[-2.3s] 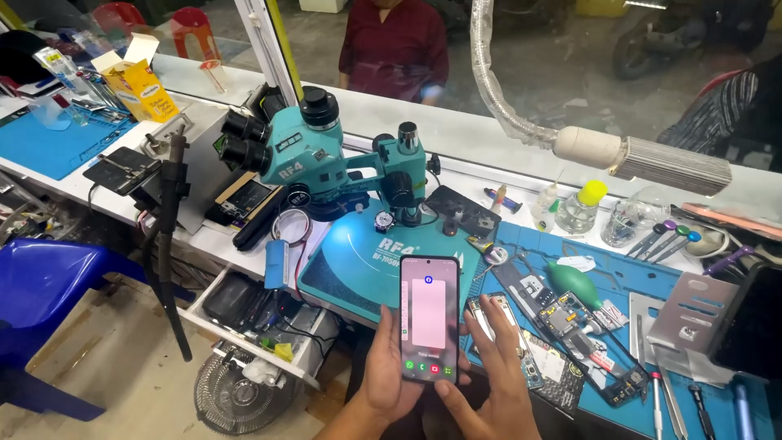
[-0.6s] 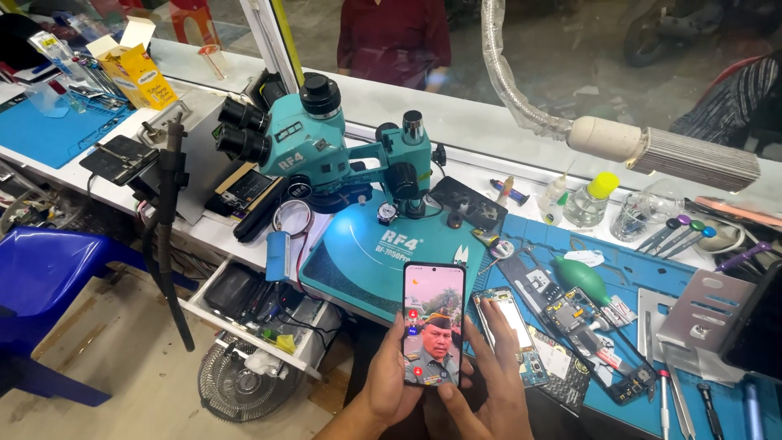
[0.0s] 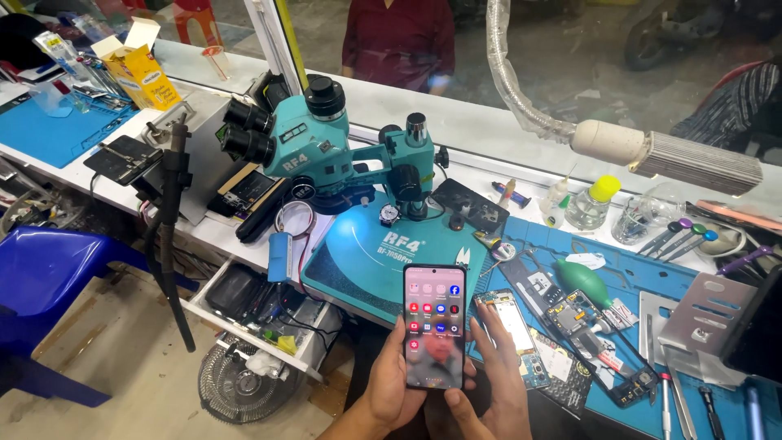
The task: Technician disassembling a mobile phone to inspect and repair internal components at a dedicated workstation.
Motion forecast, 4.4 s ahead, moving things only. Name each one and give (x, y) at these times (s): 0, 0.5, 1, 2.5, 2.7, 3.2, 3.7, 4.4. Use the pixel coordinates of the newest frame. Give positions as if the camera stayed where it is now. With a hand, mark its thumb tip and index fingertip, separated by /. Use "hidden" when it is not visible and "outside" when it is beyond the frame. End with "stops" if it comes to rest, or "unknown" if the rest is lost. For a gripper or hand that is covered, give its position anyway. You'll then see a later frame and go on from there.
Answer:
silver smartphone: (434, 328) (429, 332) (431, 341) (429, 366) stops
left hand: (401, 316)/(464, 328) (396, 320)/(455, 331) (400, 322)/(465, 334) (408, 343)/(460, 368) (407, 343)/(461, 370) (409, 341)/(459, 365) stops
right hand: (453, 389)/(471, 319) (449, 378)/(455, 321) (479, 346)/(456, 331) (457, 356)/(463, 383) (458, 358)/(463, 382) (459, 355)/(460, 373) stops

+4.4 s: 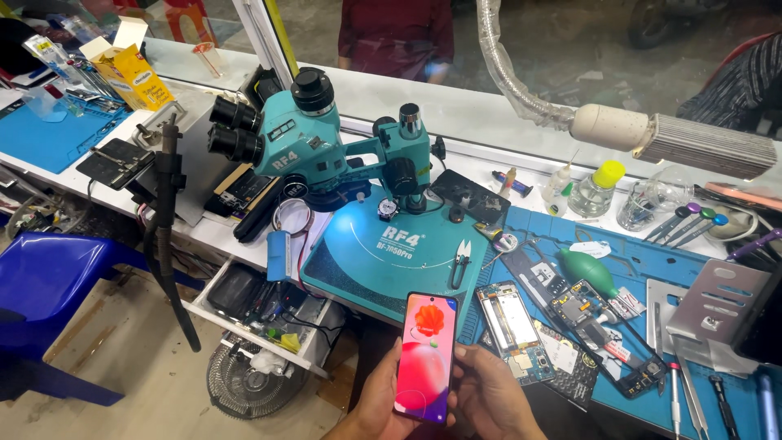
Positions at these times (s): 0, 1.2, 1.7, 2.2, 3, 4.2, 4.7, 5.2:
silver smartphone: (425, 357) (425, 358) (426, 357) (426, 354) (423, 358) (406, 335) (380, 320) (382, 267)
left hand: (402, 335)/(455, 357) (399, 336)/(449, 351) (400, 334)/(452, 350) (401, 334)/(452, 350) (397, 335)/(448, 352) (373, 312)/(438, 314) (375, 304)/(385, 272) (372, 257)/(393, 231)
right hand: (457, 347)/(458, 364) (456, 347)/(455, 360) (456, 346)/(456, 363) (457, 345)/(458, 367) (455, 347)/(454, 362) (404, 397)/(410, 372) (483, 403)/(483, 396) (620, 415)/(625, 405)

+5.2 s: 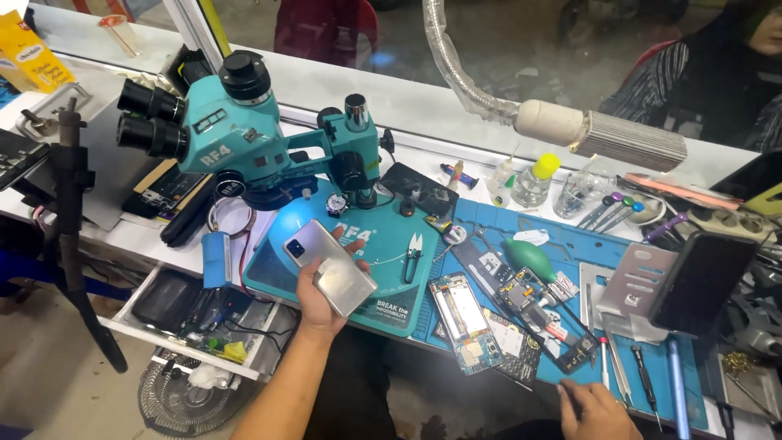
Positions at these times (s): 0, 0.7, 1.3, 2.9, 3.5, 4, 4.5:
silver smartphone: (330, 268) (329, 264) (328, 260) (347, 253) stops
left hand: (318, 259)/(340, 230) (322, 261)/(344, 232) (323, 260)/(344, 231) (336, 250)/(354, 226) (344, 252)/(361, 229) stops
right hand: (558, 391)/(562, 381) (440, 261)/(436, 255) (430, 250)/(423, 251) (538, 360)/(532, 371) unknown

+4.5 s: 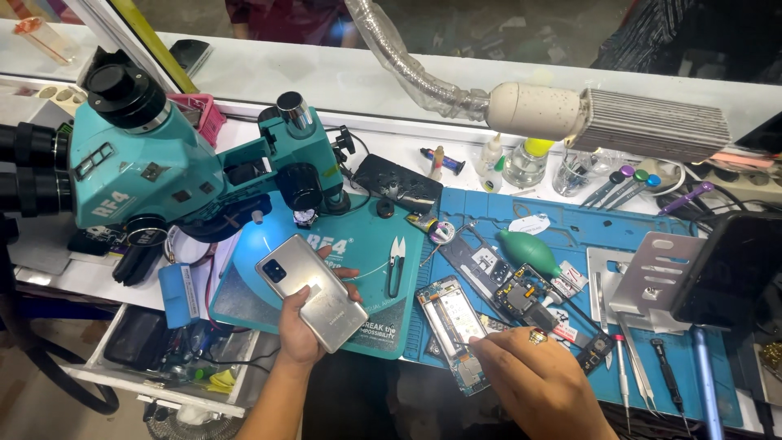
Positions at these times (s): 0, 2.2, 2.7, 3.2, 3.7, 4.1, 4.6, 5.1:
silver smartphone: (312, 293) (296, 277) (301, 274) (302, 277) (293, 292) stops
left hand: (307, 288)/(327, 250) (310, 289)/(287, 247) (324, 288)/(305, 250) (323, 290)/(308, 251) (445, 382)/(428, 343) (447, 373)/(425, 337) stops

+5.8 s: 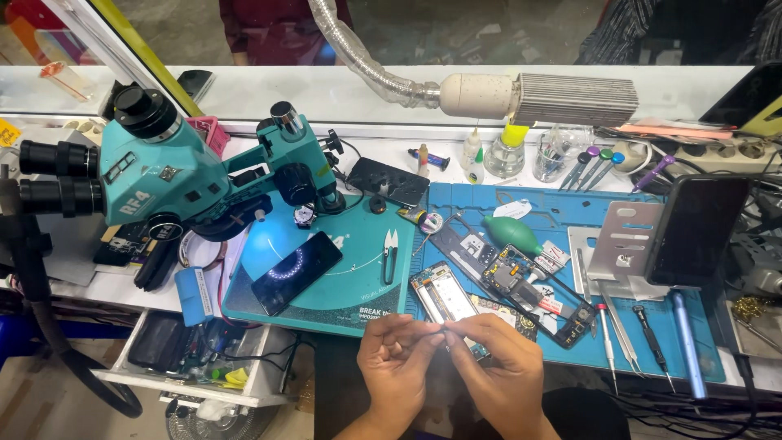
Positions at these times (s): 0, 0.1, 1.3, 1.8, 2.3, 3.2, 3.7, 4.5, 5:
green rubber air blower: (513, 235) (513, 235) (513, 235) (513, 235) (503, 228) (559, 346) (555, 353) (552, 346) (564, 345)
tiny metal pin: (441, 328) (441, 327) hidden hidden hidden (492, 346) (495, 342) (492, 334) (492, 334)
left hand: (439, 338)/(411, 320) (439, 337)/(411, 319) (430, 377)/(412, 355) unknown
right hand: (448, 334)/(445, 324) (448, 334)/(446, 324) (453, 362)/(453, 360) unknown

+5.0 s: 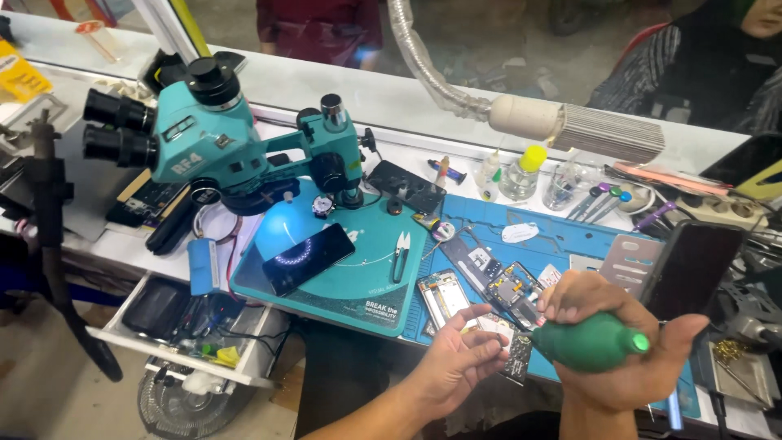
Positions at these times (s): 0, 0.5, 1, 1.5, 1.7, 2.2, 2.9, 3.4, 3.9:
green rubber air blower: (586, 342) (598, 358) (581, 357) (572, 326) (575, 328) (581, 354) (565, 314) (572, 338) (573, 332)
right hand: (697, 322)/(577, 335) (718, 341)/(582, 345) (695, 334)/(569, 347) (684, 297)/(560, 309) (688, 304)/(562, 316) (692, 330)/(569, 343) (669, 291)/(558, 305) (675, 311)/(560, 326) (674, 310)/(560, 322)

